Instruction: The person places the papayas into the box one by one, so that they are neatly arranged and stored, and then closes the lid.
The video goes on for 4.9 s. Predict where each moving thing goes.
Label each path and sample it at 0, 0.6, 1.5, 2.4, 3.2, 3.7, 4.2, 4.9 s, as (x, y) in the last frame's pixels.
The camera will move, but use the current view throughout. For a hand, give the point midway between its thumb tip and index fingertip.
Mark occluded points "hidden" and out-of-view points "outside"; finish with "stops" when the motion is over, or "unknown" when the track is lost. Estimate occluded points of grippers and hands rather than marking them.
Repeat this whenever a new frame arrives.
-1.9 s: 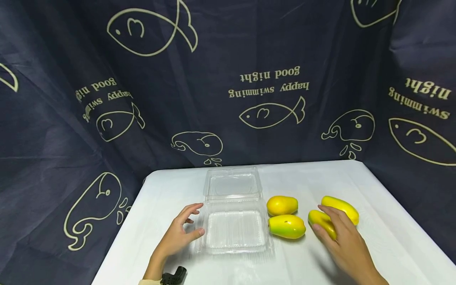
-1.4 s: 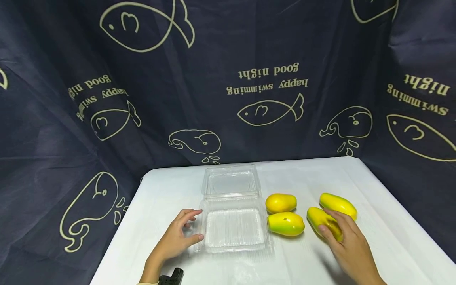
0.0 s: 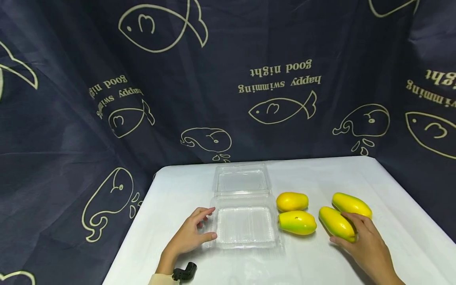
yellow-green papaya: (337, 224) (338, 223) (335, 216) (313, 198) (273, 192) (255, 195) (243, 209) (235, 225)
right hand: (338, 227) (336, 226) (336, 219) (313, 200) (273, 194) (256, 197) (243, 211) (235, 227)

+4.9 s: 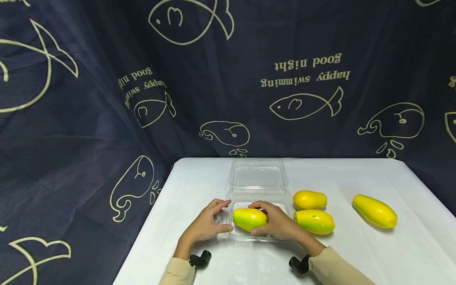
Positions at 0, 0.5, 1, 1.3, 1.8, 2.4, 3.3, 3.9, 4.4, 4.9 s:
right hand: (251, 221) (247, 223) (247, 224) (246, 222) (251, 215) (270, 199) (309, 204) (314, 216) (317, 219) (316, 221)

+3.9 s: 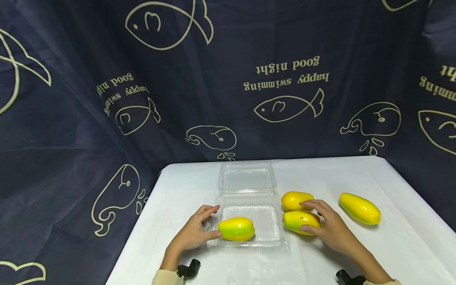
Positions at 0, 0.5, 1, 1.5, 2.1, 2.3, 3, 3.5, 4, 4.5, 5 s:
yellow-green papaya with a dark spot: (302, 222) (303, 222) (303, 222) (303, 222) (305, 220) (305, 219) (303, 212) (294, 206) (280, 198) (262, 199) (249, 201)
right hand: (301, 217) (304, 220) (303, 221) (304, 222) (307, 220) (307, 218) (307, 212) (298, 204) (283, 198) (265, 199) (252, 200)

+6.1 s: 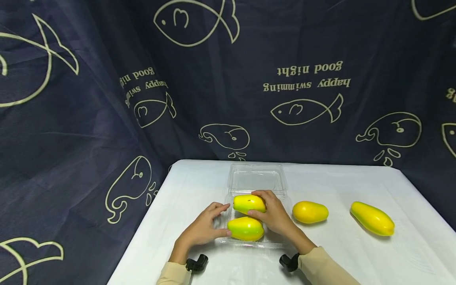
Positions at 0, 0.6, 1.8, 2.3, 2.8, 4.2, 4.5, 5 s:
right hand: (250, 204) (250, 205) (249, 205) (252, 205) (256, 201) (293, 195) (300, 201) (308, 210)

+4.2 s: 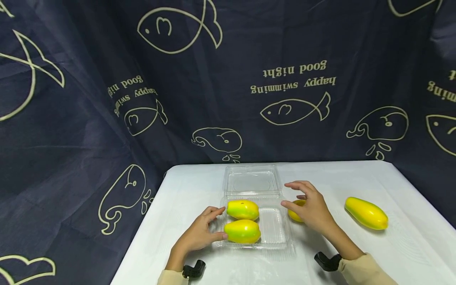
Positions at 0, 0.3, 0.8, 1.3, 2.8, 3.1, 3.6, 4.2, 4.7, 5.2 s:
golden yellow papaya: (299, 211) (299, 211) (299, 211) (304, 210) (305, 206) (304, 200) (298, 195) (283, 193) (270, 198) (264, 203)
right hand: (285, 195) (292, 200) (301, 209) (301, 212) (305, 206) (304, 200) (298, 195) (283, 194) (270, 199) (264, 203)

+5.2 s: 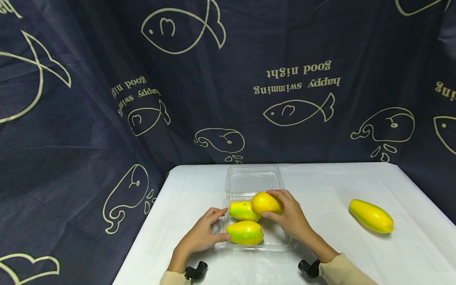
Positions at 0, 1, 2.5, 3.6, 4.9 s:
right hand: (266, 205) (272, 207) (273, 203) (311, 199) (359, 208)

